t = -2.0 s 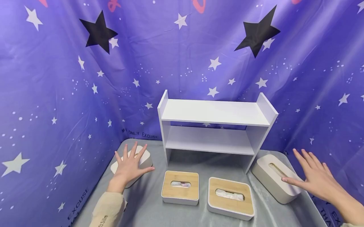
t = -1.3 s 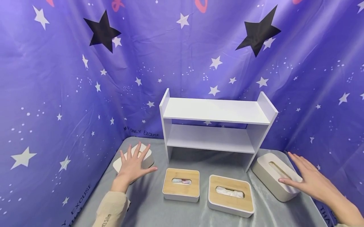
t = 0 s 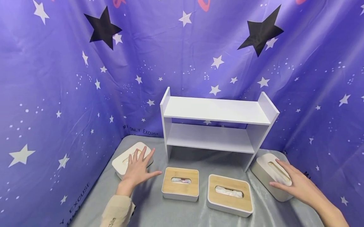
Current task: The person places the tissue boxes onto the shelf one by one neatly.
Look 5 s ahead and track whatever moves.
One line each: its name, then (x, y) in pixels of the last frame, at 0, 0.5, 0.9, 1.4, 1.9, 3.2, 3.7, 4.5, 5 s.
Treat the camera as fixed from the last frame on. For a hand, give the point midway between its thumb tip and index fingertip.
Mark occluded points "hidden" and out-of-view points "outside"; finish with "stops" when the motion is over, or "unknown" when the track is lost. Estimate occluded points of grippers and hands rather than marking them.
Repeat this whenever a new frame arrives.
left hand: (159, 161) (162, 162) (164, 164) (166, 164) (169, 166) (171, 170) (172, 172) (175, 175) (175, 177)
right hand: (277, 171) (274, 172) (273, 173) (269, 174) (266, 177) (255, 180) (252, 182) (245, 184) (241, 185)

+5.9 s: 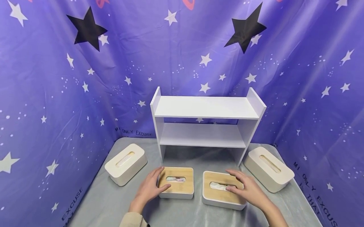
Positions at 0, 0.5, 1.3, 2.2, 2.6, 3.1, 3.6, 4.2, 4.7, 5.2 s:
small white tissue box with bamboo lid: (176, 182) (176, 182) (176, 182) (176, 182) (176, 180) (176, 180) (176, 181) (175, 180) (176, 176) (177, 174)
left hand: (169, 177) (169, 176) (167, 179) (166, 183) (166, 184) (165, 186) (164, 185) (164, 184) (164, 181) (165, 178)
right hand: (228, 181) (221, 181) (208, 181) (198, 183) (195, 185) (194, 186) (192, 187) (192, 188) (194, 184) (196, 181)

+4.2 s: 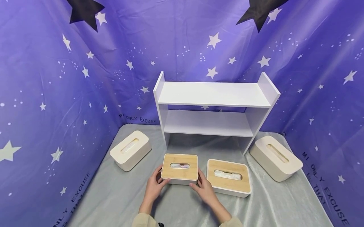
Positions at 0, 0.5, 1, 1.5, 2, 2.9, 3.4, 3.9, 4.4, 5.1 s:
small white tissue box with bamboo lid: (180, 168) (180, 165) (182, 163) (184, 162) (187, 161) (190, 149) (190, 140) (190, 134) (189, 131) (188, 128)
left hand: (168, 172) (168, 169) (169, 167) (171, 165) (174, 164) (176, 152) (177, 143) (177, 136) (176, 133) (176, 131)
right hand: (197, 177) (198, 174) (201, 171) (204, 169) (207, 167) (211, 156) (212, 147) (212, 140) (209, 135) (208, 132)

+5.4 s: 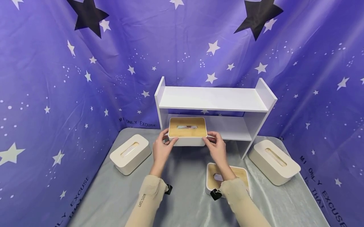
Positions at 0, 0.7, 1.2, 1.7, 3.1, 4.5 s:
small white tissue box with bamboo lid: (188, 131) (186, 128) (185, 124) (183, 123) stops
left hand: (175, 133) (172, 134) (171, 134) (173, 135) (191, 153) (204, 168)
right hand: (208, 136) (207, 136) (204, 136) (200, 135) (205, 149) (224, 164)

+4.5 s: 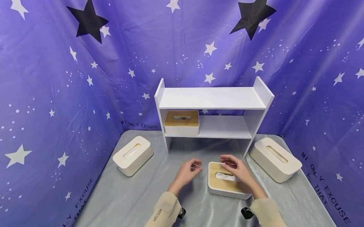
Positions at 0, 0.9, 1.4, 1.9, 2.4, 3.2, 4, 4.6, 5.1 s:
left hand: (205, 167) (209, 174) (211, 175) (211, 175) (211, 175) (213, 178) stops
right hand: (224, 162) (234, 165) (242, 166) (246, 168) (251, 170) (255, 176) (256, 180) (254, 183) (254, 185)

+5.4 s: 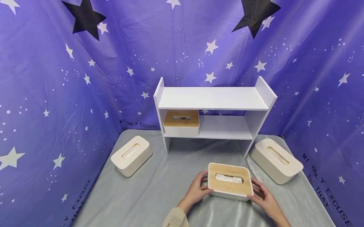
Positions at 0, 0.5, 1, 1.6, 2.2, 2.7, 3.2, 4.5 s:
larger white tissue box with bamboo lid: (229, 181) (229, 182) (229, 181) (229, 182) (229, 180) (229, 177) (228, 174) (228, 167)
left hand: (214, 182) (214, 183) (214, 183) (213, 183) (213, 181) (213, 179) (211, 175) (211, 169)
right hand: (254, 188) (252, 188) (252, 188) (251, 188) (252, 186) (253, 183) (252, 179) (253, 175)

